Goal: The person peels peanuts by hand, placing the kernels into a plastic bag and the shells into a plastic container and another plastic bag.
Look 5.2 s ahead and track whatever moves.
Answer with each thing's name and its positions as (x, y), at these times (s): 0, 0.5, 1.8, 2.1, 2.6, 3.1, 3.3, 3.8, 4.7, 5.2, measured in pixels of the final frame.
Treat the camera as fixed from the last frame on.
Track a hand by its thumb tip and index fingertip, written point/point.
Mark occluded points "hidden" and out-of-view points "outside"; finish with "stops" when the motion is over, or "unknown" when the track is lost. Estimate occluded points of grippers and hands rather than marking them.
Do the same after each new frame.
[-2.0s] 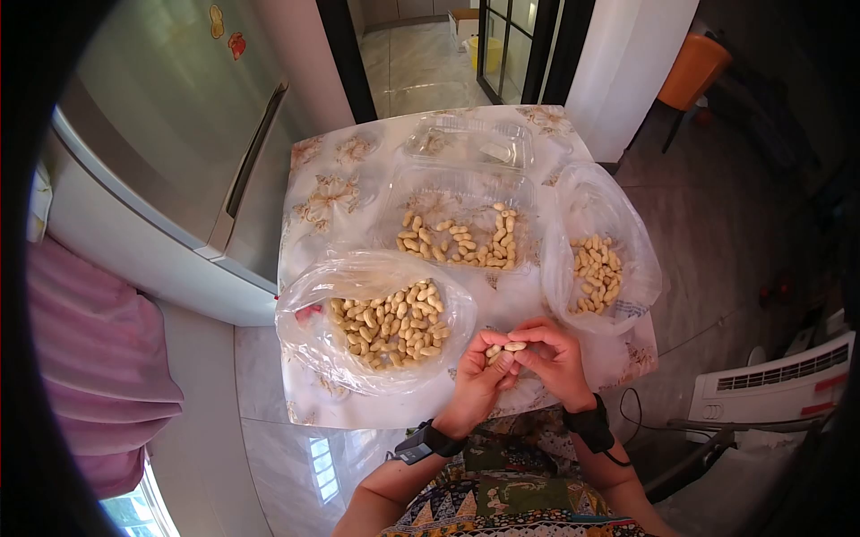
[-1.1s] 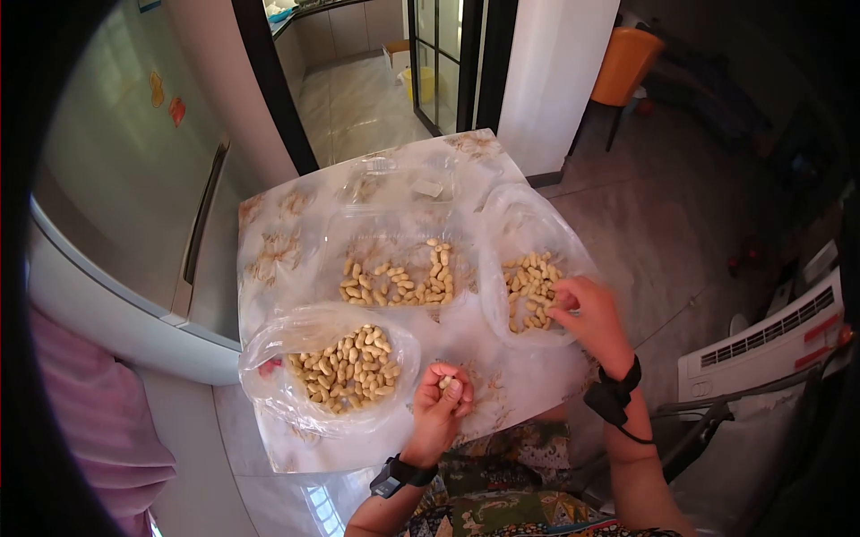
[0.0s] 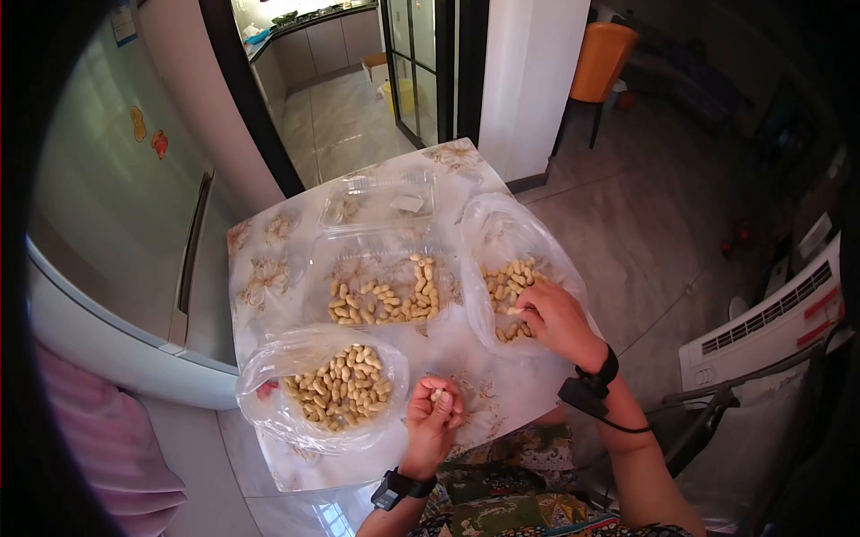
left hand: (446, 393)/(444, 385) (446, 394)/(444, 386) (439, 390)/(444, 387) (398, 384)/(432, 379) (394, 386)/(431, 375) (442, 390)/(444, 382) stops
right hand: (526, 314)/(526, 308) (518, 306)/(516, 301) (523, 301)/(525, 302) (467, 391)/(474, 386) (446, 410)/(449, 399) (468, 393)/(467, 385) (469, 393)/(468, 386) (465, 400)/(463, 385) (467, 392)/(466, 380) (464, 392)/(467, 386)

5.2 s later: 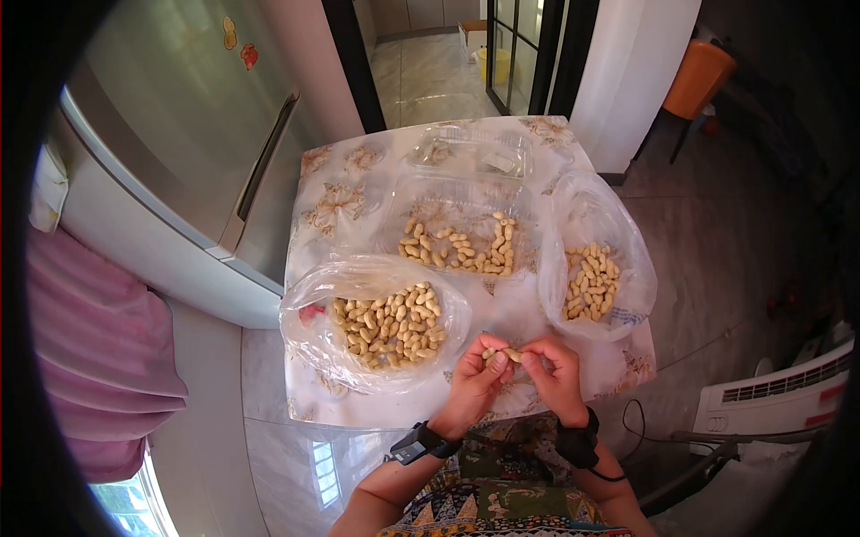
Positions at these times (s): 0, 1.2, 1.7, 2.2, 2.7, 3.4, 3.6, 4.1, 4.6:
handful of peanuts: (489, 356) (489, 354) (489, 354) (488, 365) (486, 374) (488, 361) stops
peanut in shell: (513, 354) (518, 355) (526, 349) (455, 365) hidden hidden hidden hidden hidden
left hand: (501, 353)/(505, 349) (500, 351)/(506, 346) (500, 352)/(506, 346) (498, 364)/(502, 356) (466, 340)/(494, 337) (464, 338)/(498, 330) (466, 339)/(497, 331) (468, 338)/(504, 327) (468, 337)/(506, 323)
right hand: (518, 359)/(522, 354) (518, 364)/(525, 354) (521, 358)/(528, 348) (465, 371)/(461, 358) (488, 368)/(492, 356) (503, 367)/(506, 349) (506, 365)/(509, 348) (511, 363)/(511, 345) (515, 361)/(508, 345)

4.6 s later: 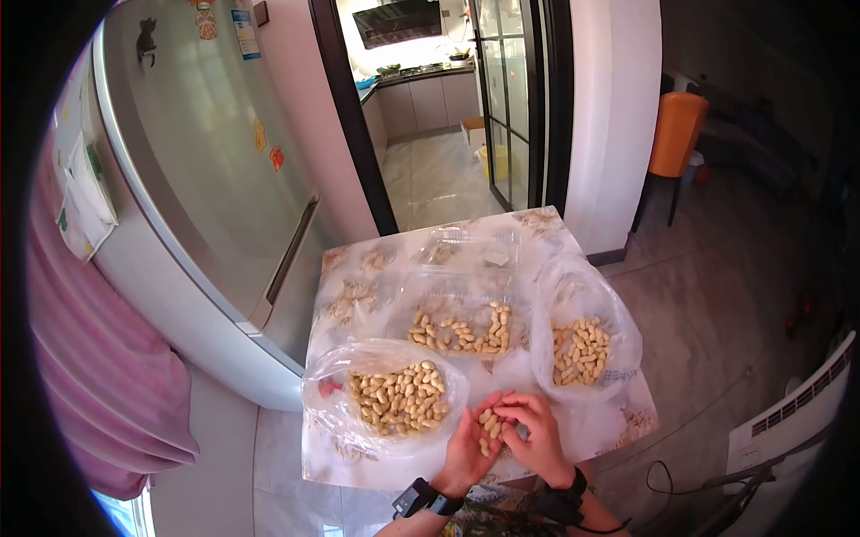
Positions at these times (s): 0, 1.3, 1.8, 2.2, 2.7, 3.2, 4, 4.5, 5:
left hand: (465, 405)/(501, 393) (464, 404)/(495, 389) (490, 415)/(499, 395) (491, 417)/(497, 399) (496, 423)/(496, 408) (495, 420)/(500, 410) stops
right hand: (510, 424)/(501, 410) (494, 435)/(503, 420) (501, 430)/(511, 421) (501, 427)/(509, 416) (508, 420)/(518, 414) (505, 424)/(513, 420) stops

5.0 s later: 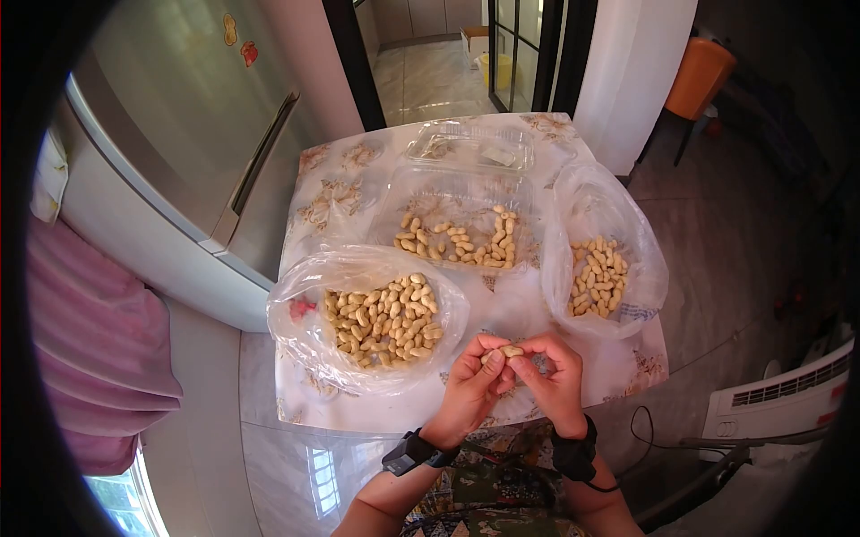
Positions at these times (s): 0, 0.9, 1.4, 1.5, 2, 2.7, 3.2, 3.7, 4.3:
peanut in shell: (512, 350) (511, 351) (511, 351) (511, 351) (513, 350) (530, 352) hidden hidden hidden

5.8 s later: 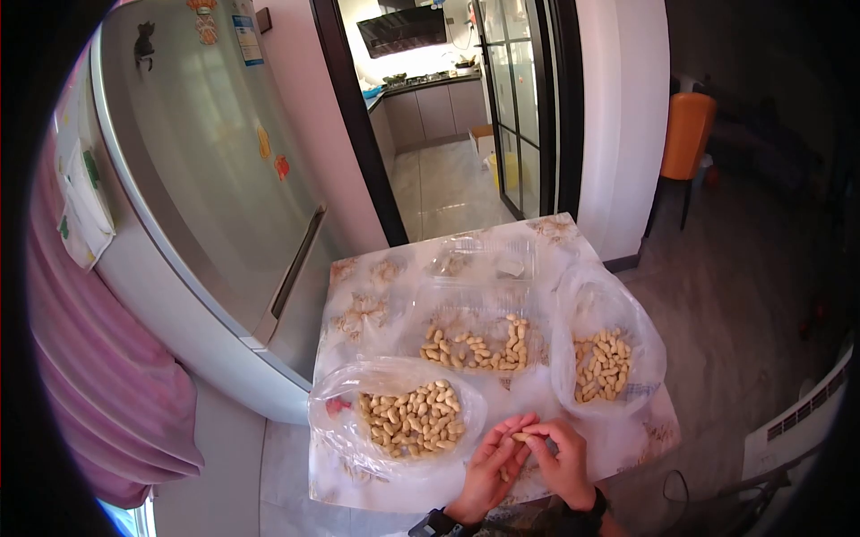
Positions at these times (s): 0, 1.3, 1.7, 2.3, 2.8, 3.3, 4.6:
handful of peanuts: (507, 469) (504, 448) (504, 456) (504, 469) (503, 452) hidden (506, 446)
peanut in shell: hidden hidden hidden hidden hidden (509, 461) (528, 443)
left hand: (508, 438)/(520, 417) (512, 441)/(515, 427) (512, 440)/(519, 428) (501, 435)/(518, 426) (487, 430)/(520, 420) (496, 431)/(520, 421) (515, 442)/(525, 434)
right hand: (528, 439)/(530, 432) (529, 442)/(532, 430) (526, 443)/(530, 431) (602, 411)/(614, 405) (504, 476)/(510, 454) (513, 469)/(517, 460) (529, 453)/(534, 441)

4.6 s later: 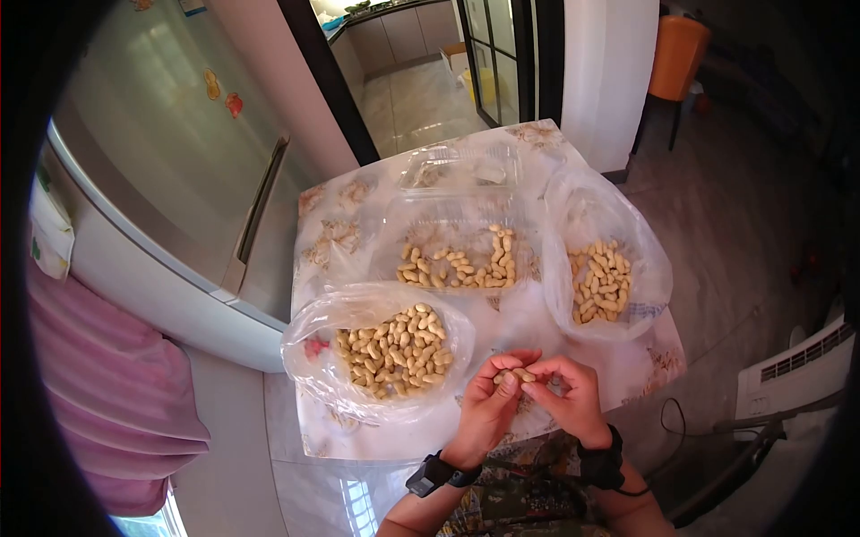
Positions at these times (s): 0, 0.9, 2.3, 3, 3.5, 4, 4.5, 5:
peanut in shell: (524, 375) (528, 375) (529, 377) (541, 377) (438, 390) hidden hidden hidden
left hand: (509, 375)/(520, 363) (516, 377)/(521, 361) (502, 368)/(519, 354) (501, 370)/(510, 344) (473, 372)/(510, 343) (482, 363)/(511, 345) (468, 360)/(510, 340) (486, 363)/(514, 351)
right hand: (527, 385)/(531, 372) (531, 380)/(534, 369) (530, 384)/(537, 373) (539, 386)/(549, 375) (449, 396)/(455, 387) (486, 367)/(488, 361) (512, 379)/(512, 368) (513, 374)/(517, 366)

